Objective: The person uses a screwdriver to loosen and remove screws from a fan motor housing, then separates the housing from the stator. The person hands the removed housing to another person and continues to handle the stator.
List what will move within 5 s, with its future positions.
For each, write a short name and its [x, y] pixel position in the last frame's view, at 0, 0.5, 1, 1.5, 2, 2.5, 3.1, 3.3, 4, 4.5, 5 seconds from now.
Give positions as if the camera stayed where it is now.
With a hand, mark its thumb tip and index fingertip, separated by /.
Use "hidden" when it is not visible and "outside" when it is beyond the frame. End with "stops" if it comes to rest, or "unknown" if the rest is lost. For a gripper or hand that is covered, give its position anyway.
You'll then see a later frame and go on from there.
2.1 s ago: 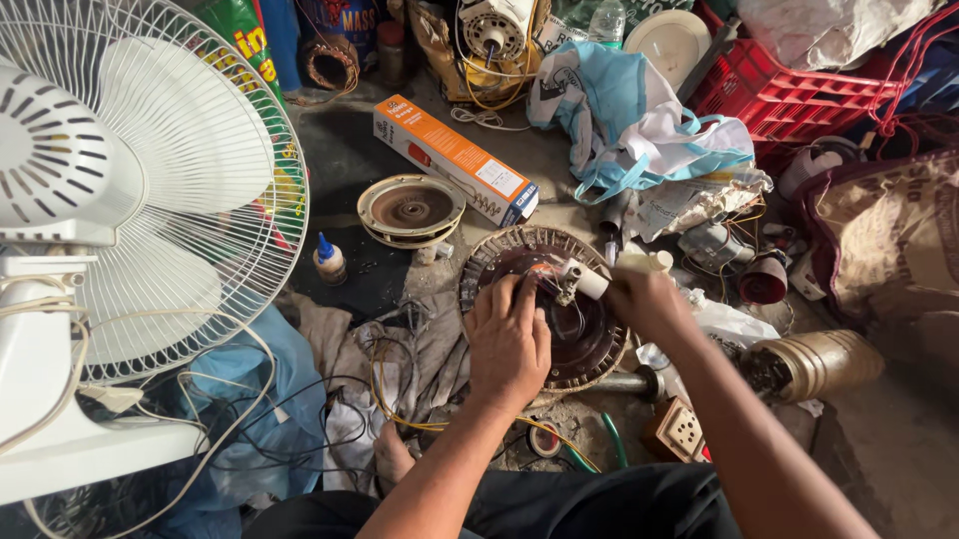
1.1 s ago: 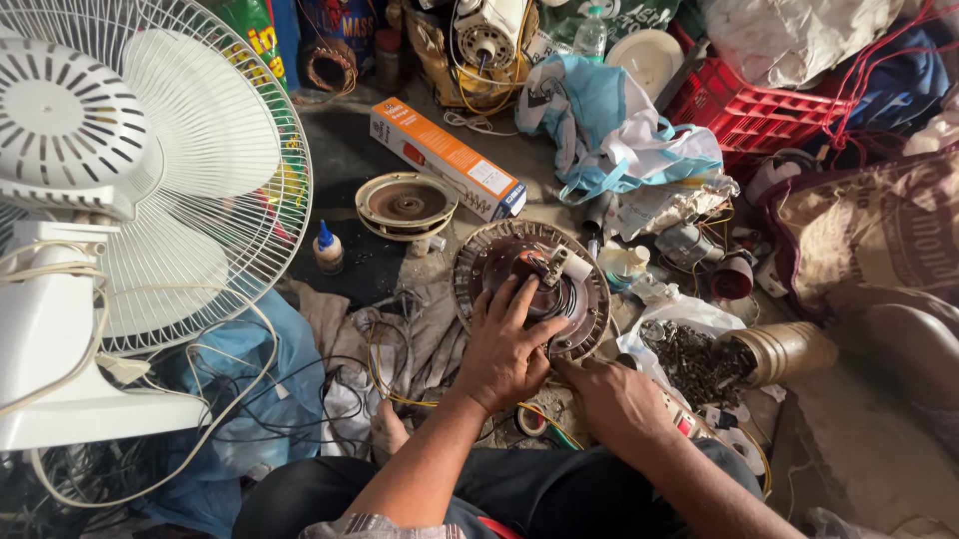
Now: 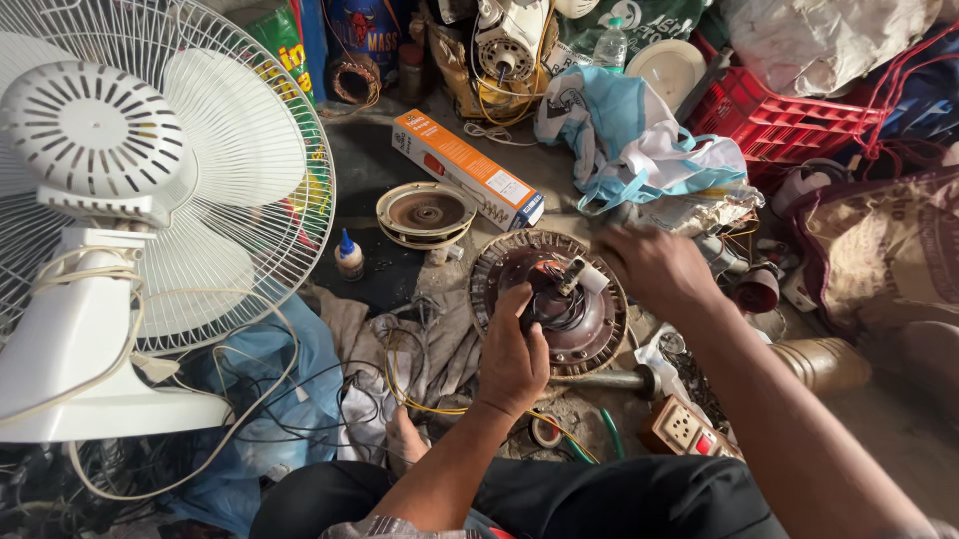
yellow-handled screwdriver: hidden hidden hidden hidden hidden hidden [655, 259] [595, 238] [653, 278] [651, 272] [648, 266]
left hand: [534, 326]/[526, 289] [529, 318]/[529, 274] [521, 305]/[527, 285] [531, 301]/[523, 264] [541, 299]/[534, 270] [540, 302]/[530, 275] [533, 279]/[526, 271] [535, 279]/[530, 261] [539, 277]/[536, 266] [539, 284]/[537, 273] [554, 296]/[549, 271]
right hand: [600, 258]/[592, 242] [628, 335]/[628, 315] [542, 361]/[548, 358] [539, 273]/[540, 261] [595, 278]/[588, 271] [593, 324]/[612, 278] [635, 258]/[647, 218] [565, 248]/[578, 199] [619, 298]/[621, 272] [611, 311]/[614, 301] [616, 269]/[621, 261]

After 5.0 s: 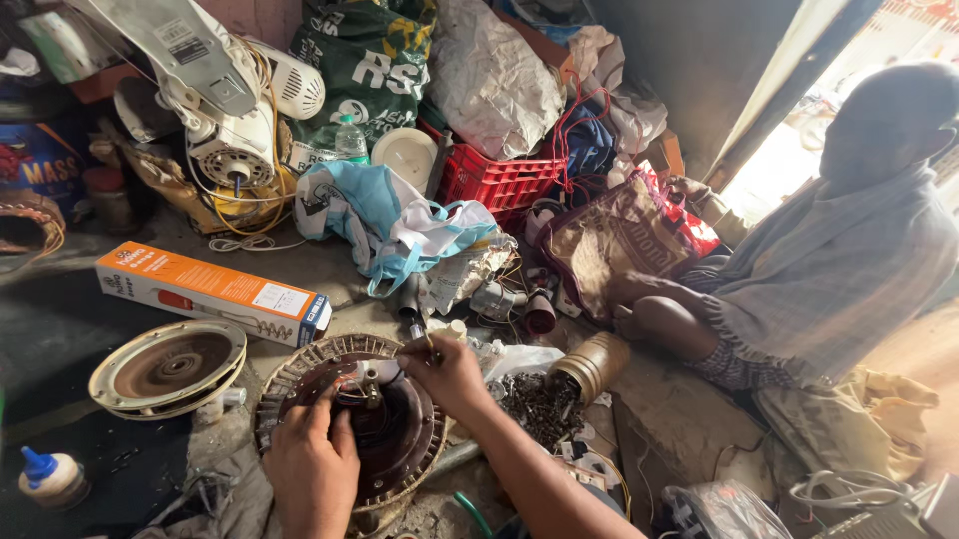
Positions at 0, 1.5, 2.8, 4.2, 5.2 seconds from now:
yellow-handled screwdriver: [429, 343] [452, 391] hidden hidden hidden
left hand: [347, 413]/[333, 389] [320, 417]/[304, 385] [310, 402]/[296, 397] [321, 409]/[314, 390] [343, 408]/[339, 382]
right hand: [401, 358]/[404, 347] [414, 328]/[408, 342] [365, 442]/[363, 419] [366, 379]/[372, 332] [369, 365]/[361, 350]

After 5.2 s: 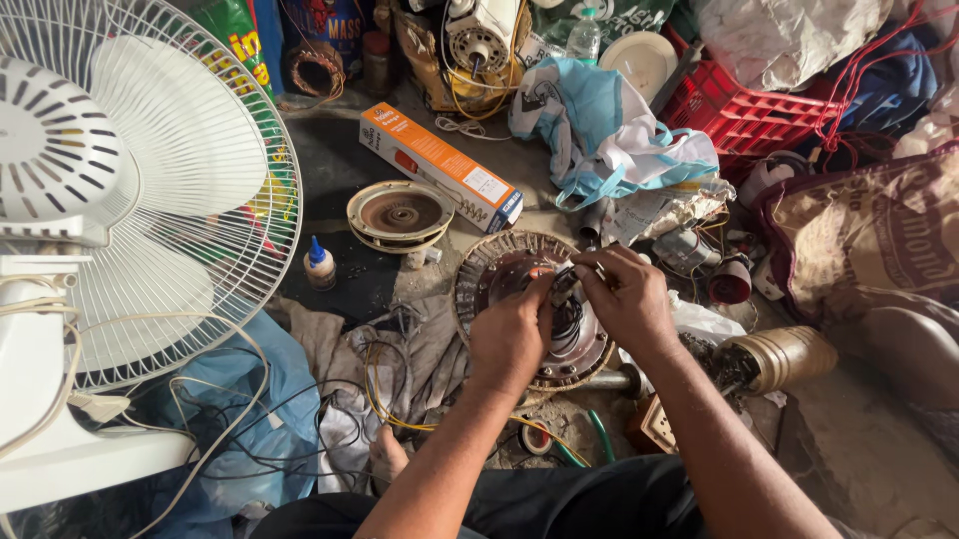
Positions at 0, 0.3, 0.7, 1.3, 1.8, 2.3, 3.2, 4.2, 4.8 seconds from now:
maroon fan motor housing with white capacitor: [551, 316] [551, 317] [543, 307] [548, 314] [549, 315] [544, 316] [546, 320] [744, 374] [919, 429]
yellow-handled screwdriver: hidden hidden hidden hidden hidden hidden hidden [727, 475] [856, 480]
left hand: [546, 300]/[550, 276] [541, 302]/[544, 279] [548, 305]/[549, 281] [550, 312]/[549, 280] [557, 313]/[555, 286] [555, 308]/[556, 280] [473, 288]/[472, 292] [567, 386]/[563, 373] outside
right hand: [581, 271]/[578, 255] [588, 282]/[577, 259] [576, 299]/[582, 261] [579, 295]/[585, 275] [596, 296]/[599, 291] [572, 288]/[581, 280] [557, 283]/[577, 268] [835, 415]/[782, 383] outside/[935, 427]

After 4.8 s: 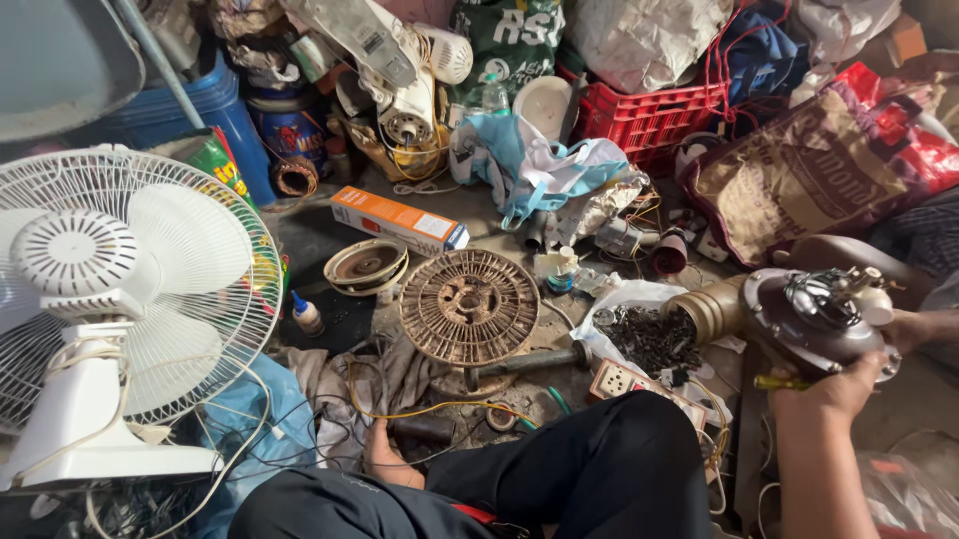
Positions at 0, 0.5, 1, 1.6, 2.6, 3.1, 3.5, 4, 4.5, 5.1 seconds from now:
maroon fan motor housing with white capacitor: [817, 320] [866, 62] stops
yellow-handled screwdriver: [779, 383] [771, 462] [764, 442] [612, 383] [577, 298] [560, 291] [541, 304] [537, 304] [532, 307] [619, 292]
copper-wound stator: hidden hidden outside [442, 313] [438, 318] [445, 315] stops
right hand: [883, 342]/[829, 314] [817, 426]/[791, 422] [778, 407]/[776, 393] [597, 384]/[602, 365] [579, 295]/[569, 277] [544, 287]/[540, 287] [519, 303]/[518, 300] [515, 303]/[514, 301] [503, 308]/[506, 313] [598, 278]/[606, 263]

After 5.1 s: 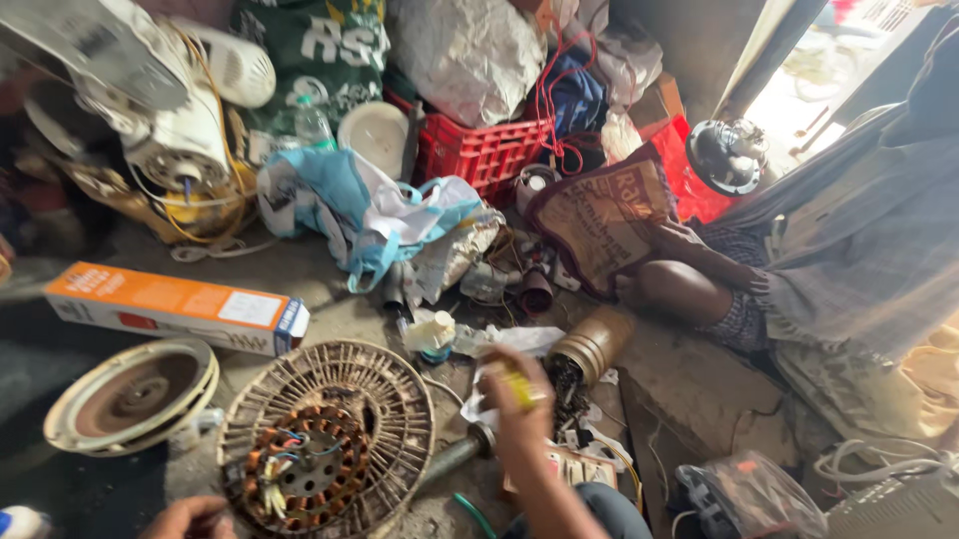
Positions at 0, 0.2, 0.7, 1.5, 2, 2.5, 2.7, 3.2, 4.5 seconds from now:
yellow-handled screwdriver: [517, 386] [676, 326] [593, 374] [475, 442] [413, 507] [401, 507] [401, 506] [393, 525] hidden
copper-wound stator: [307, 467] [307, 467] [284, 478] [280, 484] [277, 486] [273, 489] [269, 491] [273, 489] [321, 462]
left hand: [240, 502]/[220, 483] [263, 510]/[228, 453] outside/[198, 493] outside/[209, 485] outside/[214, 478] outside/[215, 484] outside/[215, 488] outside/[220, 477] [328, 522]/[267, 437]
right hand: [491, 373]/[494, 352] [650, 312]/[665, 292] [596, 282]/[584, 286] [490, 409]/[456, 424] [388, 505]/[387, 491] [380, 515]/[380, 499] [379, 514]/[381, 499] [389, 532]/[362, 495] [363, 537]/[358, 497]

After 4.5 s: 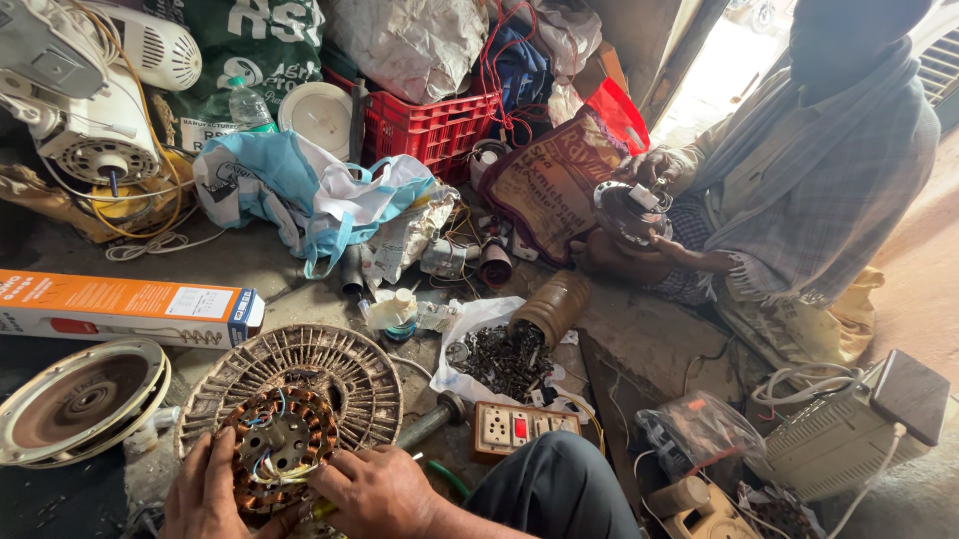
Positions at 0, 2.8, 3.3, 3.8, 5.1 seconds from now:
maroon fan motor housing with white capacitor: [632, 213] [604, 231] stops
yellow-handled screwdriver: hidden [639, 229] [633, 267] [672, 276] [435, 534]
copper-wound stator: [279, 446] hidden hidden [258, 448] [258, 466]
right hand: [328, 514]/[318, 476] [623, 219]/[631, 208] [646, 229]/[644, 215] [655, 268]/[662, 246] [406, 456]/[391, 452]

